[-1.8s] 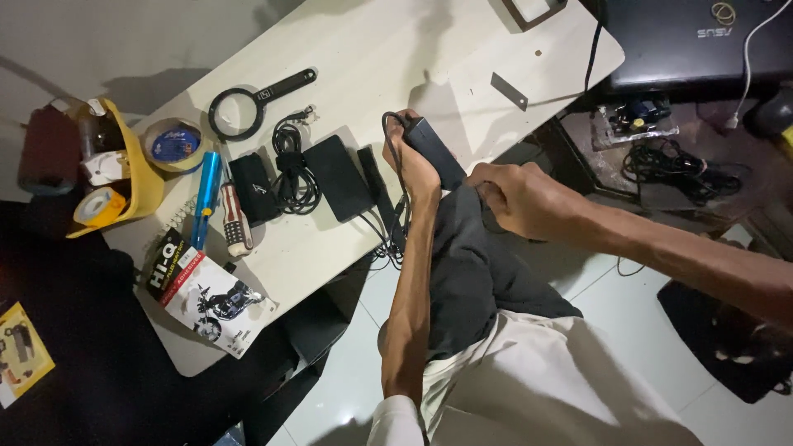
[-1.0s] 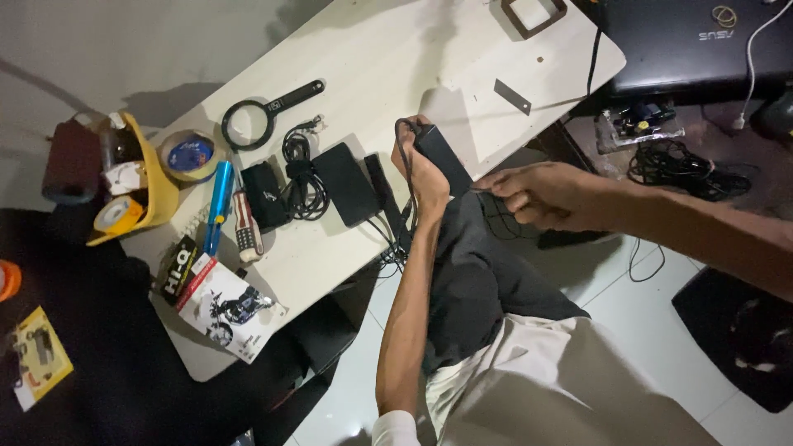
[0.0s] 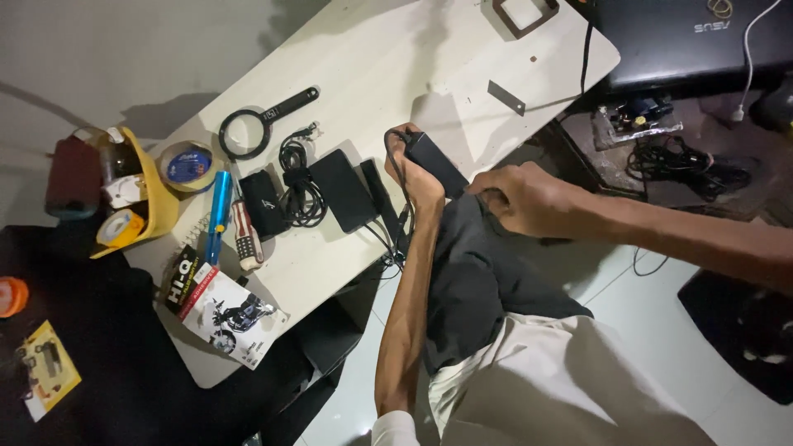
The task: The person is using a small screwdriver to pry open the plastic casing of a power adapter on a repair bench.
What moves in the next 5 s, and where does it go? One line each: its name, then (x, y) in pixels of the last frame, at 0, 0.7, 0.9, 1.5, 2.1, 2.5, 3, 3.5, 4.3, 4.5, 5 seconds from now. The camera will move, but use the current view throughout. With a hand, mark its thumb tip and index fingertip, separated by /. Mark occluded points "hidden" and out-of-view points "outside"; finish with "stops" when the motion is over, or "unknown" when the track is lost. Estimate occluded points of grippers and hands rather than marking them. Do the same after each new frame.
small screwdriver with amber handle: hidden (488, 180) (499, 181) (501, 180) (487, 180) (482, 179) (477, 179) (492, 177) (481, 173) (478, 173) (472, 173)
left hand: (396, 139)/(408, 124) (396, 133)/(413, 117) (396, 129)/(420, 122) (403, 131)/(429, 124) (397, 133)/(419, 124) (398, 134)/(407, 122) (393, 135)/(400, 121) (391, 133)/(420, 124) (397, 130)/(406, 117) (396, 129)/(410, 121) (392, 134)/(411, 125)
right hand: (493, 197)/(470, 190) (503, 185)/(476, 183) (509, 186)/(482, 179) (507, 182)/(485, 172) (493, 179)/(476, 180) (485, 181)/(463, 180) (483, 180)/(463, 179) (499, 177)/(472, 167) (488, 175)/(471, 176) (484, 174)/(467, 180) (478, 172)/(462, 174)

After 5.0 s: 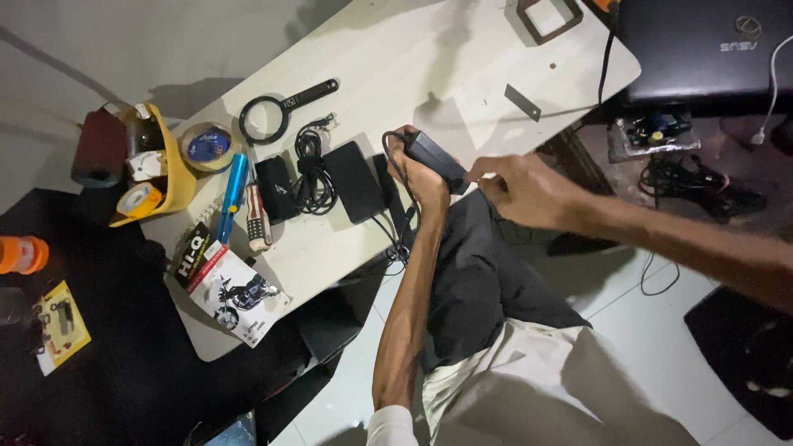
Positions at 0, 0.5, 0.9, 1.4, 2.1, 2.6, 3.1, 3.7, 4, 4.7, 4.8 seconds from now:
small screwdriver with amber handle: (481, 180) (483, 180) (485, 181) (501, 196) (495, 194) (490, 188) (500, 193) (485, 194) stops
left hand: (406, 135)/(425, 128) (407, 149)/(425, 138) (398, 135)/(410, 126) (395, 139)/(422, 138) (405, 139)/(415, 125) (397, 134)/(421, 125) (377, 149)/(404, 127) (402, 136)/(419, 123) (404, 131)/(440, 132) (389, 135)/(425, 132) (390, 133)/(420, 129)
right hand: (487, 179)/(471, 180) (489, 174)/(475, 185) (490, 183)/(476, 192) (504, 196)/(483, 183) (501, 188)/(484, 195) (504, 197)/(488, 195) (505, 199)/(487, 186) (505, 215)/(477, 187) (506, 206)/(477, 187) stops

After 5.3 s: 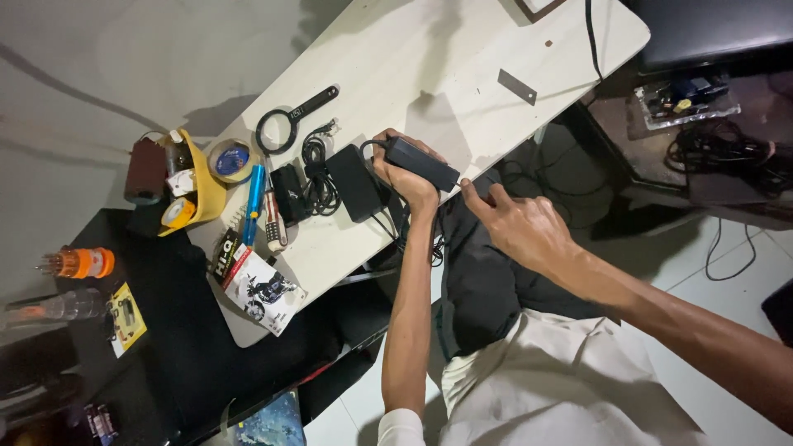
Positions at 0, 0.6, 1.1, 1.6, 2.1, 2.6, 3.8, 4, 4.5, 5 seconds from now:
small screwdriver with amber handle: (472, 191) (503, 157) (481, 113) (483, 119) stops
grey snap-off cutter blade: (517, 87) (517, 87) (517, 87) (538, 103) (545, 137) (462, 162) (420, 160) (417, 160) (423, 167) (428, 168)
left hand: (375, 145)/(405, 138) (365, 158)/(393, 141) (370, 155)/(392, 137) (375, 158)/(393, 138) (369, 151)/(411, 145) (374, 147)/(404, 142) (395, 146)/(396, 136) (375, 145)/(395, 135) (379, 150)/(395, 136) (390, 148)/(391, 135)
right hand: (496, 206)/(466, 185) (510, 173)/(493, 158) (491, 120)/(484, 102) (556, 129)/(539, 110) (550, 142)/(551, 132) (474, 168)/(467, 158) (430, 165)/(426, 162) (430, 166)/(425, 161) (437, 166)/(437, 172) (437, 172)/(434, 168)

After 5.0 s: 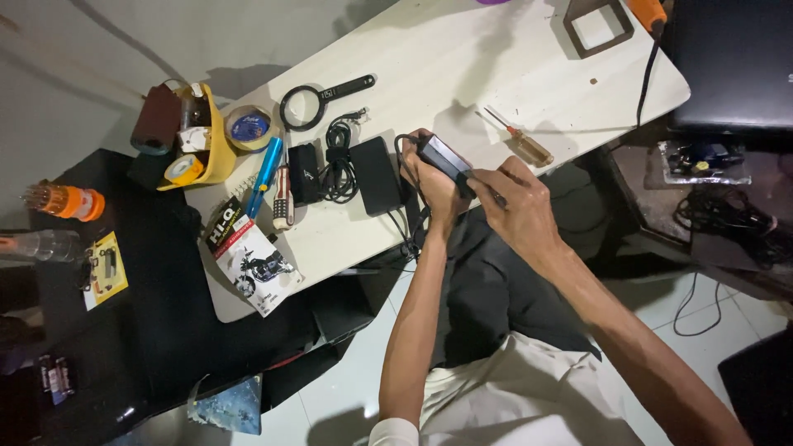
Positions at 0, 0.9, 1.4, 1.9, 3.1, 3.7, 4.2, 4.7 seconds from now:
grey snap-off cutter blade: (467, 175) (479, 186) (482, 178) (456, 167) (478, 189) (462, 164) (451, 161) (449, 161)
left hand: (425, 146)/(427, 134) (409, 142)/(433, 136) (407, 142)/(430, 134) (445, 147)/(417, 140) (411, 144)/(415, 135) (432, 149)/(422, 135) (417, 146)/(436, 140) (440, 147)/(422, 135)
right hand: (476, 180)/(473, 176) (491, 190)/(482, 194) (489, 184)/(487, 185) (463, 171)/(461, 168) (492, 195)/(481, 193) (472, 171)/(464, 165) (459, 167)/(454, 163) (458, 165)/(454, 163)

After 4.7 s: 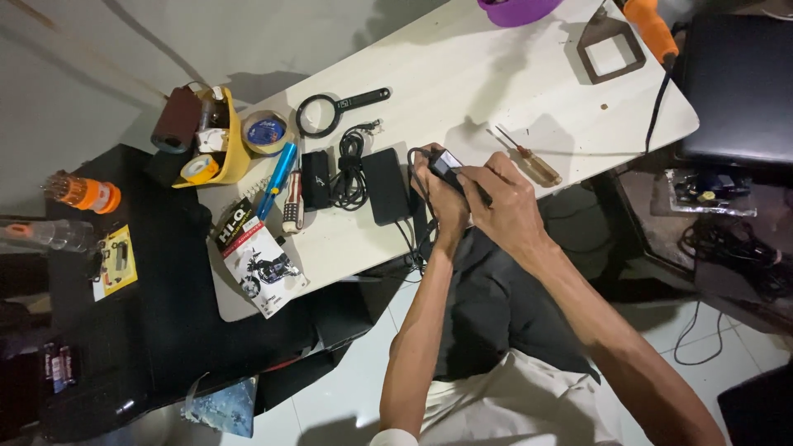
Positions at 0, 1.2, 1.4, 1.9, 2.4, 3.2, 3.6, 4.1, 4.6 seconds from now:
grey snap-off cutter blade: (457, 171) (464, 190) (477, 202) (493, 191) (455, 175) (449, 174) (447, 177) (456, 190) (481, 212)
left hand: (448, 157)/(431, 144) (424, 151)/(440, 146) (420, 152)/(440, 145) (418, 153)/(437, 144) (421, 149)/(440, 153) (448, 157)/(437, 148) (446, 158)/(432, 148) (421, 156)/(440, 154) (420, 156)/(444, 151)
right hand: (466, 175)/(463, 173) (478, 193)/(475, 195) (487, 202)/(485, 206) (499, 202)/(497, 198) (464, 178)/(463, 173) (463, 179)/(460, 177) (460, 179)/(458, 179) (473, 193)/(470, 197) (495, 209)/(491, 212)

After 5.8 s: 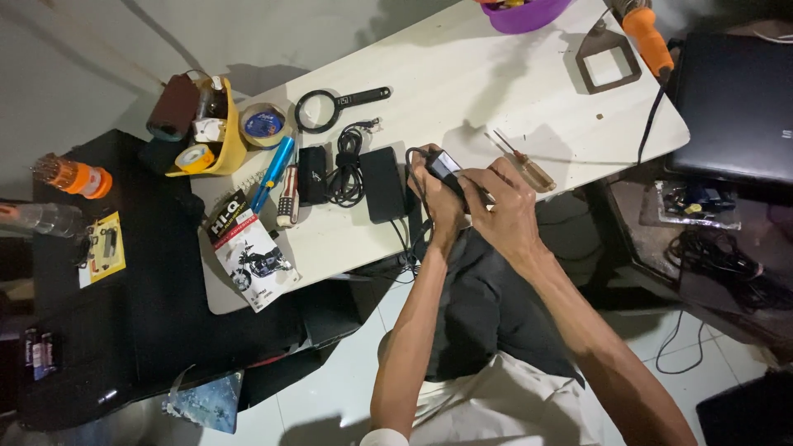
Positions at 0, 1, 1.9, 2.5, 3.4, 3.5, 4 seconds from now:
small screwdriver with amber handle: (524, 161) (524, 161) (524, 161) (521, 213) (511, 216) stops
grey snap-off cutter blade: (460, 175) (480, 198) (584, 145) stops
left hand: (422, 150)/(441, 145) (417, 146)/(443, 147) (406, 154)/(434, 148) (406, 149)/(432, 146) (450, 132)/(441, 139) (448, 133)/(447, 141) (434, 148)/(435, 147)
right hand: (464, 179)/(461, 175) (487, 202)/(483, 206) (527, 164)/(534, 151) (525, 227)/(510, 209) (517, 238)/(504, 208) (522, 242)/(503, 207) (518, 231)/(496, 206)

